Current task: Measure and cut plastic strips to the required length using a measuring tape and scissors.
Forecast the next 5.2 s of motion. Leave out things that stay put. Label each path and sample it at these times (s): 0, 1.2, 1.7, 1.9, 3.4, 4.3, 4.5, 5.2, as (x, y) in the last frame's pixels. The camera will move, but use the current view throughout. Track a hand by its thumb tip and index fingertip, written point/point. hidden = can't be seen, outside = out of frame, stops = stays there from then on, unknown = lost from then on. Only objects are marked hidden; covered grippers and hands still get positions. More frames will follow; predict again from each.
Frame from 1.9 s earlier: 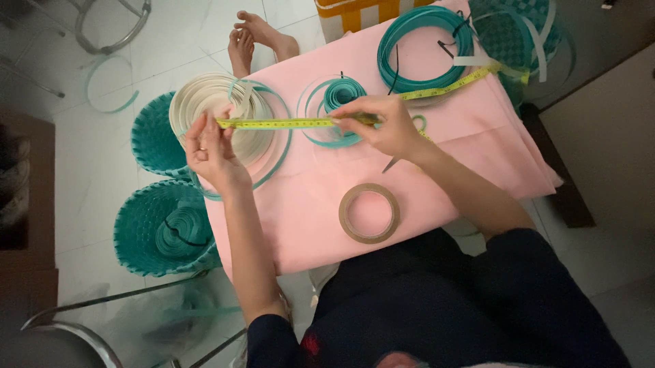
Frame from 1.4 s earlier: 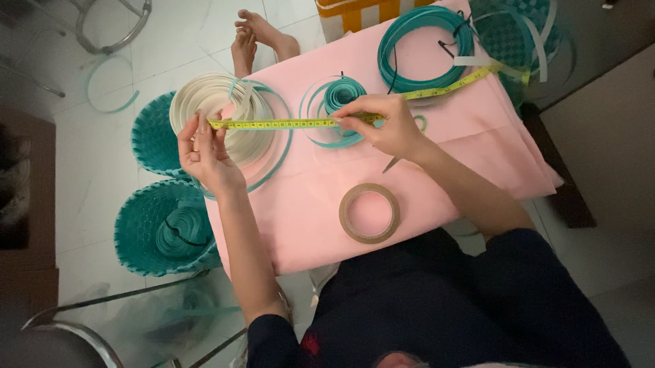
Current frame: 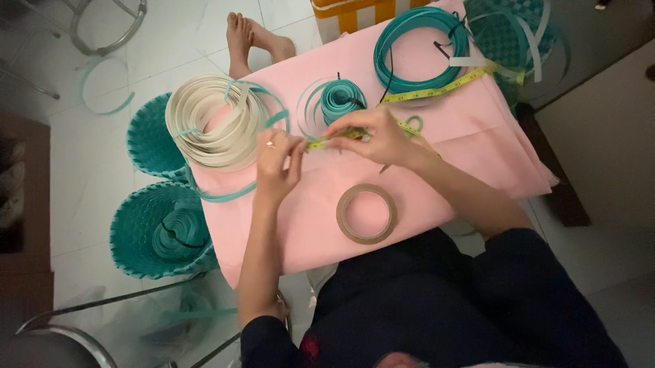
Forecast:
yellow measuring tape: (353, 134) (354, 129) (355, 130) (357, 131) (323, 135) (321, 137) (321, 134) (321, 130)
light teal plastic strip: (287, 125) (305, 139) (310, 143) (324, 142) (304, 138) (304, 145) (304, 143) (300, 139)
left hand: (304, 140)/(305, 142) (288, 130)/(292, 115) (330, 150)/(320, 123) (325, 141)/(324, 141) (281, 138)/(286, 146) (263, 140)/(266, 152) (258, 139)/(262, 153) (260, 136)/(263, 152)
right hand: (329, 142)/(326, 134) (332, 137)/(334, 132) (335, 137)/(336, 135) (334, 141)/(336, 136) (349, 128)/(343, 123) (365, 130)/(352, 125) (362, 137)/(344, 121) (353, 120)/(346, 111)

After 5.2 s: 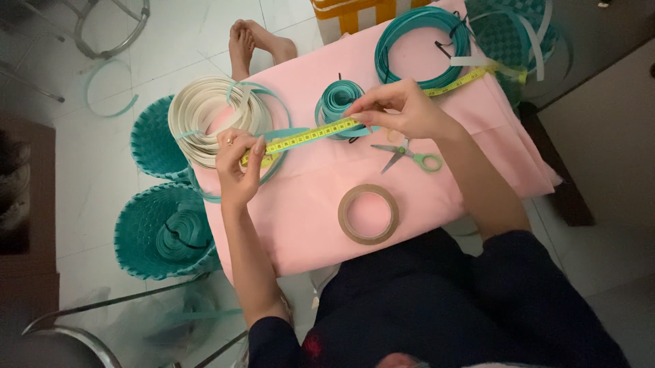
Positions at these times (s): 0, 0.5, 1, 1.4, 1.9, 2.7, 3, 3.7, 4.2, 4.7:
yellow measuring tape: (322, 131) (322, 131) (322, 131) (322, 131) (324, 130) (343, 148) (340, 149) (323, 161) (322, 167) (321, 159)
light teal plastic strip: (302, 140) (302, 141) (302, 141) (292, 125) (289, 117) (288, 128) (289, 131) (300, 146) stops
left hand: (262, 137)/(265, 153) (263, 139)/(267, 153) (264, 137)/(268, 153) (275, 137)/(277, 152) (266, 135)/(274, 146) (316, 163)/(320, 164) (310, 167)/(314, 166) (300, 170)/(304, 169) (292, 177)/(295, 177) (283, 176)/(286, 175)
right hand: (354, 121)/(347, 113) (356, 116)/(351, 114) (357, 113)/(352, 112) (356, 113)/(352, 113) (352, 117)/(349, 116) (323, 148)/(322, 152) (326, 156)/(320, 153) (344, 150)/(337, 152) (348, 157)/(352, 166) (348, 143)/(350, 146)

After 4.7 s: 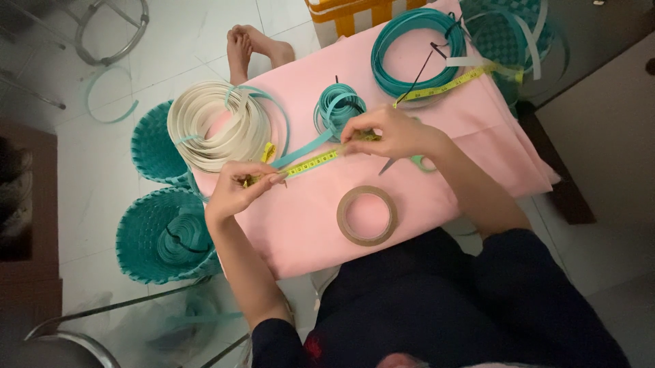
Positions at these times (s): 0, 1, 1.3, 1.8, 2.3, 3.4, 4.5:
right hand: (344, 145)/(346, 147) (349, 134)/(343, 128) stops

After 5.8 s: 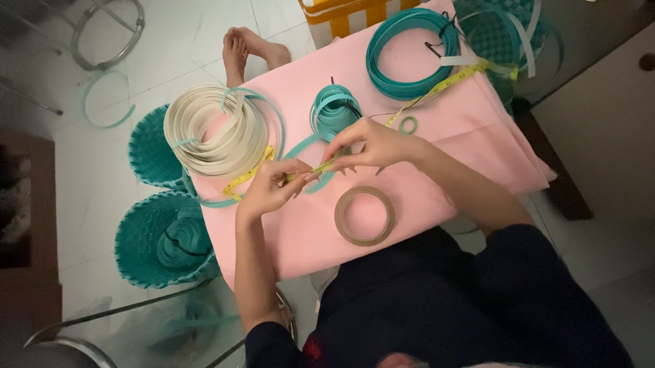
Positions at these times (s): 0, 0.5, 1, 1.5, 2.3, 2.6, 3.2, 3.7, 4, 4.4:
yellow measuring tape: (323, 167) (326, 165) (324, 166) (323, 167) (328, 168) (329, 168) (335, 155) (338, 155) (339, 147) (339, 139)
green-handled scissors: (405, 130) (405, 130) (405, 130) (405, 130) (405, 130) (405, 130) (397, 151) (404, 159) (406, 167) (371, 188)
light teal plastic strip: (302, 148) (307, 150) (307, 151) (308, 150) (311, 150) (318, 151) (322, 154) (322, 153) (323, 147) (325, 143)
left hand: (314, 175)/(319, 177) (308, 176)/(313, 176) (307, 176)/(311, 176) (310, 177)/(316, 177) (317, 171)/(328, 180) (317, 171)/(327, 179) (314, 166)/(322, 177) (317, 166)/(326, 177) (318, 161)/(328, 170) (317, 155)/(329, 161)
right hand: (331, 171)/(324, 166) (338, 164)/(331, 161) (335, 163)/(331, 160) (332, 160)/(330, 161) (331, 161)/(332, 164) (333, 161)/(331, 160) (408, 164)/(401, 149) (423, 165)/(414, 138) (399, 175)/(393, 151) (371, 212)/(366, 195)

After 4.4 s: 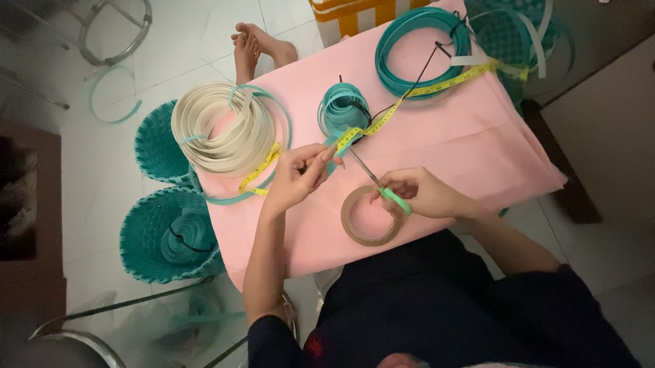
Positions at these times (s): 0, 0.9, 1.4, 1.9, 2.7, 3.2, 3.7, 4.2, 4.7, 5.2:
green-handled scissors: (380, 186) (363, 182) stops
light teal plastic strip: (335, 141) (326, 144) (326, 145) (326, 145) (327, 145) (325, 143) (328, 157) (339, 156) (342, 161) (347, 164)
left hand: (326, 153)/(338, 159) (325, 158)/(336, 163) (327, 160)/(337, 165) (328, 160)/(338, 166) (330, 160)/(340, 165) (325, 157)/(337, 163) (313, 147)/(322, 133) (331, 162)/(333, 159) (336, 165)/(338, 161) (340, 171)/(341, 165)
right hand: (379, 210)/(374, 193) (362, 208)/(359, 191) stops

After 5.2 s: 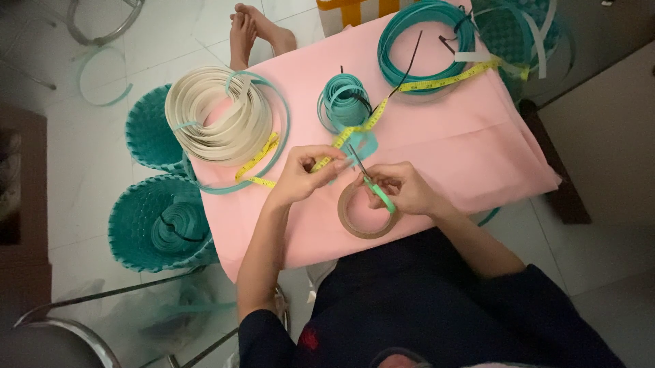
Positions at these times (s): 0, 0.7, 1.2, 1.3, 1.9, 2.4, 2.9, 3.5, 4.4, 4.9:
yellow measuring tape: (348, 131) (345, 131) (347, 131) (347, 138) (353, 156) (327, 145) (321, 157) stops
green-handled scissors: (369, 180) (366, 179) (369, 178) (370, 176) (399, 147) stops
light teal plastic strip: (351, 158) (347, 160) (349, 160) (354, 157) (356, 174) (409, 186) (467, 205) (250, 210) (277, 107) (244, 84)
left hand: (344, 165)/(345, 160) (342, 163)/(345, 160) (344, 165)/(346, 160) (346, 168)/(348, 163) (365, 180)/(368, 163) (358, 192)/(358, 187) (339, 228)/(340, 216) (222, 236)/(215, 238) (253, 213)/(216, 180) (267, 193)/(268, 185)
right hand: (362, 206)/(359, 184) (362, 207)/(356, 182) (359, 201)/(358, 184) (359, 197)/(359, 181) (415, 159)/(414, 136) (482, 166)/(475, 170) (643, 139)/(606, 146) (341, 27)/(355, 47) (282, 56)/(290, 50) (267, 168)/(260, 159)

